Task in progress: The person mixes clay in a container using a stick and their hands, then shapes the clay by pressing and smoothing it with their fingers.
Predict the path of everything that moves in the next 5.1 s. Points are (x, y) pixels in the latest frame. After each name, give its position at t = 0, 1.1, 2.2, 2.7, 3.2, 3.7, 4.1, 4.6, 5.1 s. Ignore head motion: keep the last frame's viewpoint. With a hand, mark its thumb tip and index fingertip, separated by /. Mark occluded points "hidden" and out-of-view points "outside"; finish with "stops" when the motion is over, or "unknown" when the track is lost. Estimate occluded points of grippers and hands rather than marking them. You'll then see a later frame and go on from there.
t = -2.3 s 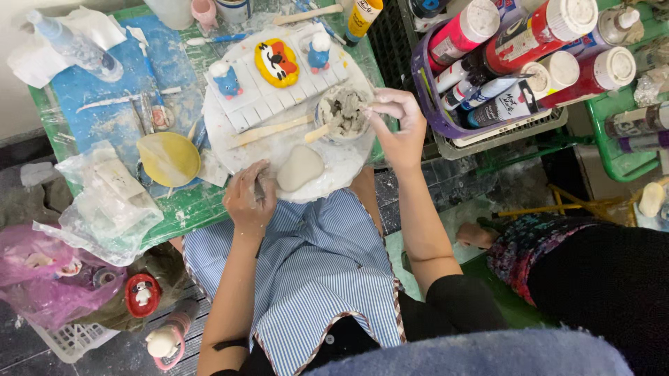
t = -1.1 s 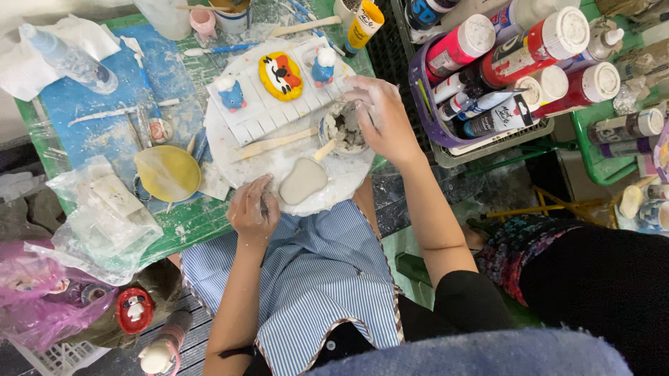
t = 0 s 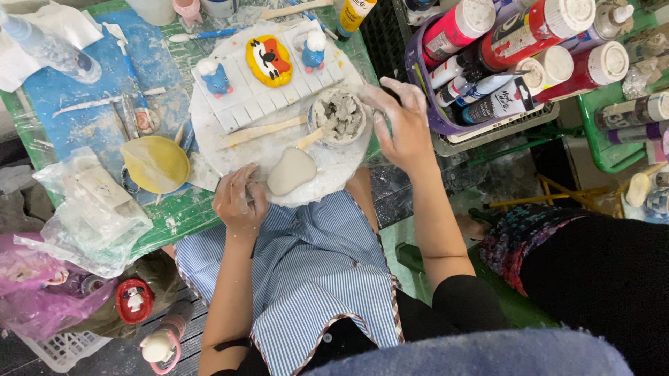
small round tub of grey clay: (338, 116) (338, 116) (338, 116) (338, 116) (338, 116) (346, 102) (342, 98) (340, 94) (338, 102)
wooden mixing stick: (315, 136) (315, 136) (315, 136) (315, 136) (327, 102) (371, 81) (395, 82) (370, 64) (373, 85)
left hand: (249, 180)/(251, 166) (258, 196)/(246, 180) (250, 198)/(243, 186) (295, 174)/(289, 154) (327, 113)/(320, 87) (356, 103)/(346, 65) (344, 141)/(329, 47) (342, 134)/(318, 58) (338, 139)/(318, 66)
right hand: (379, 116)/(369, 91) (383, 141)/(403, 96) (388, 126)/(392, 119) (361, 135)/(359, 127) (361, 108)/(359, 97) (369, 85)/(364, 74) (409, 77)/(400, 78) (386, 49)/(381, 56) (389, 76)/(386, 79)

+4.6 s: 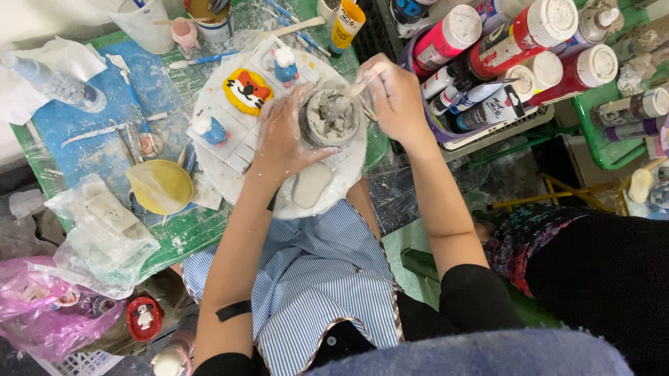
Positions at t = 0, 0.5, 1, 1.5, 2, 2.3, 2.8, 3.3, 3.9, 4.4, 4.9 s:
small round tub of grey clay: (330, 117) (327, 125) (324, 125) (329, 128) (327, 125) (325, 122) (325, 122) (325, 121) (320, 120) (325, 117) (316, 119)
wooden mixing stick: (355, 92) (357, 112) (375, 119) (354, 108) (349, 113) (353, 112) (364, 102) (353, 106) (333, 116) (347, 116) (323, 131)
left hand: (334, 155)/(307, 86) (331, 160)/(306, 94) (331, 159)/(304, 96) (329, 165)/(303, 97) (330, 160)/(298, 96) (332, 154)/(293, 93) (331, 153)/(291, 95) (329, 156)/(297, 97) (330, 149)/(291, 91) (332, 147)/(286, 91) (333, 149)/(297, 91)
right hand: (370, 76)/(366, 82) (374, 100)/(372, 103) (401, 112)/(391, 113) (371, 93)/(361, 95) (373, 97)/(365, 102) (379, 89)/(372, 98) (388, 82)/(380, 87) (373, 84)/(366, 90) (342, 98)/(345, 98) (358, 99)/(357, 102) (325, 127)/(326, 119)

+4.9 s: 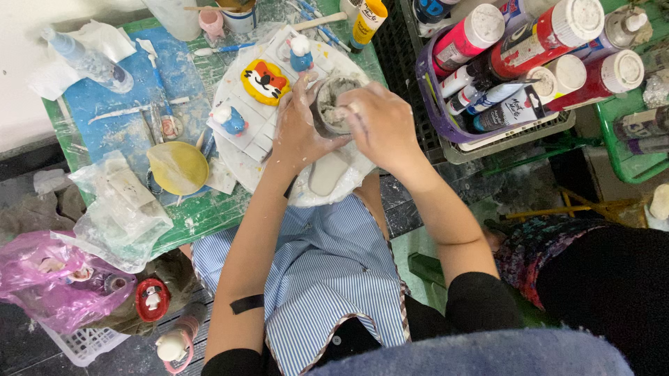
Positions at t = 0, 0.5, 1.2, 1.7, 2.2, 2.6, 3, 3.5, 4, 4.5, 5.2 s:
small round tub of grey clay: (336, 107) (341, 112) (340, 112) (341, 112) (344, 114) (346, 117) (345, 116) (343, 116) (344, 117) (344, 116) (338, 117)
wooden mixing stick: (343, 113) (360, 103) (352, 146) (355, 142) (363, 89) (422, 59) (387, 90) (393, 93) (396, 98) (380, 93) (377, 92)
left hand: (350, 138)/(318, 79) (352, 148)/(306, 66) (353, 142)/(315, 73) (354, 145)/(311, 70) (350, 146)/(318, 75) (350, 151)/(323, 76) (352, 148)/(323, 76) (350, 148)/(324, 79) (349, 150)/(326, 80) (350, 150)/(324, 78) (345, 154)/(320, 84)
right hand: (344, 112)/(345, 104) (370, 91)/(366, 93) (345, 154)/(346, 144) (354, 153)/(355, 144) (377, 81)/(377, 82) (445, 36)/(437, 49) (406, 70)/(396, 81) (420, 73)/(408, 85) (424, 77)/(413, 90) (390, 76)/(391, 81) (384, 76)/(381, 85)

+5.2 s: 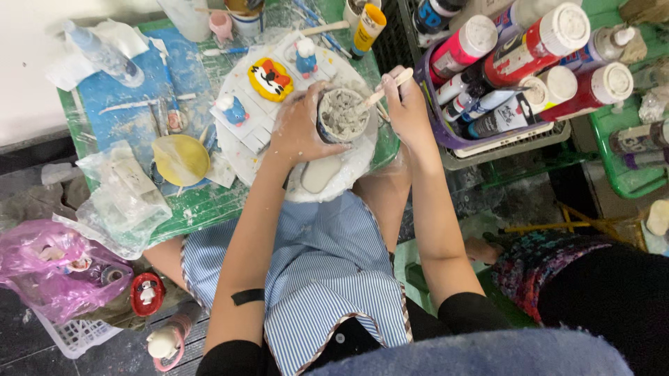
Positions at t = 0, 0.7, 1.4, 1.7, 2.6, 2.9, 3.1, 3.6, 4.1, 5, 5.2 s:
wooden mixing stick: (379, 94) (376, 93) (344, 105) stops
left hand: (347, 149)/(327, 81) (350, 152)/(326, 77) (346, 149)/(318, 78) (347, 146)/(316, 74) (341, 165)/(317, 90) (264, 182)/(254, 166) (242, 197)/(238, 188) (243, 196)/(236, 196) (215, 198)/(229, 187) (228, 186)/(139, 186) (292, 185)/(241, 154)
right hand: (387, 77)/(384, 86) (379, 74)/(380, 81) (351, 116)/(357, 96) (407, 95)/(415, 83) (376, 123)/(401, 100) (386, 130)/(414, 111) (381, 129)/(398, 114) (385, 128)/(392, 117) (391, 112)/(389, 101) (435, 149)/(447, 98) (447, 157)/(440, 102)

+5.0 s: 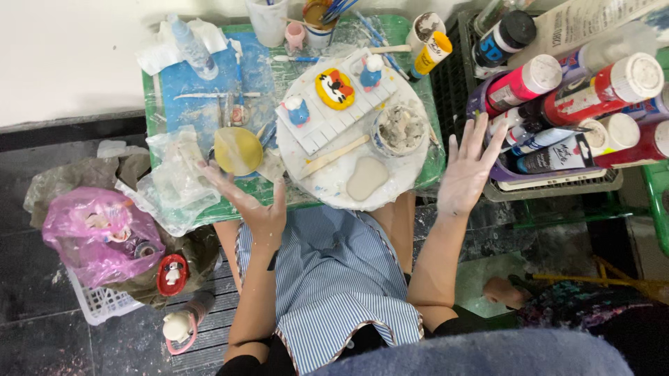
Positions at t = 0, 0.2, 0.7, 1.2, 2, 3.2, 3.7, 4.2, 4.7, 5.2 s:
left hand: (282, 179)/(210, 167) (342, 187)/(302, 151) (392, 215)/(401, 172) (409, 187)/(409, 159) (397, 145)/(400, 138) (384, 140)/(381, 135) (376, 136)/(387, 121) (384, 143)/(386, 139) (367, 137)/(381, 128) (374, 144)/(382, 142)
right hand: (490, 171)/(505, 124) (502, 180)/(499, 127) (460, 160)/(474, 138) (471, 147)/(453, 151) (441, 141)/(438, 141) (428, 138)/(436, 134) (433, 134)/(428, 125) (421, 136)/(423, 138) (425, 139)/(421, 140) (430, 140)/(420, 139)

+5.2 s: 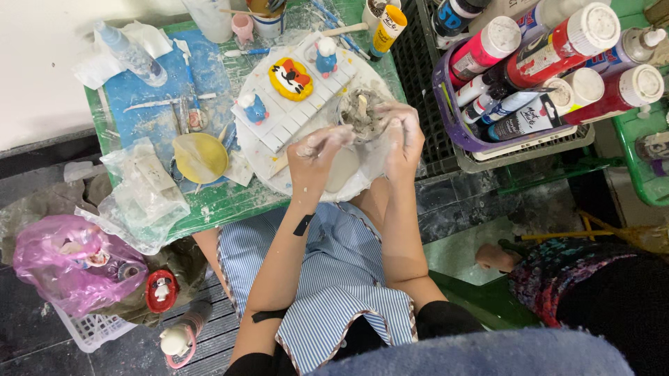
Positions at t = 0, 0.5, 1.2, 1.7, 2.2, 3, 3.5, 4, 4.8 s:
left hand: (337, 135)/(346, 131) (286, 146)/(351, 106) (292, 154)/(355, 112) (321, 167)/(363, 123) (291, 154)/(359, 119) (291, 128)/(326, 114) (311, 137)/(314, 126) (235, 137)/(259, 135) (348, 163)/(336, 117)
right hand: (392, 123)/(382, 124) (341, 156)/(341, 140) (335, 163)/(339, 157) (339, 165)/(342, 161) (338, 164)/(342, 161) (386, 120)/(390, 113) (386, 121)/(389, 112) (395, 121)/(396, 113) (362, 154)/(354, 114)

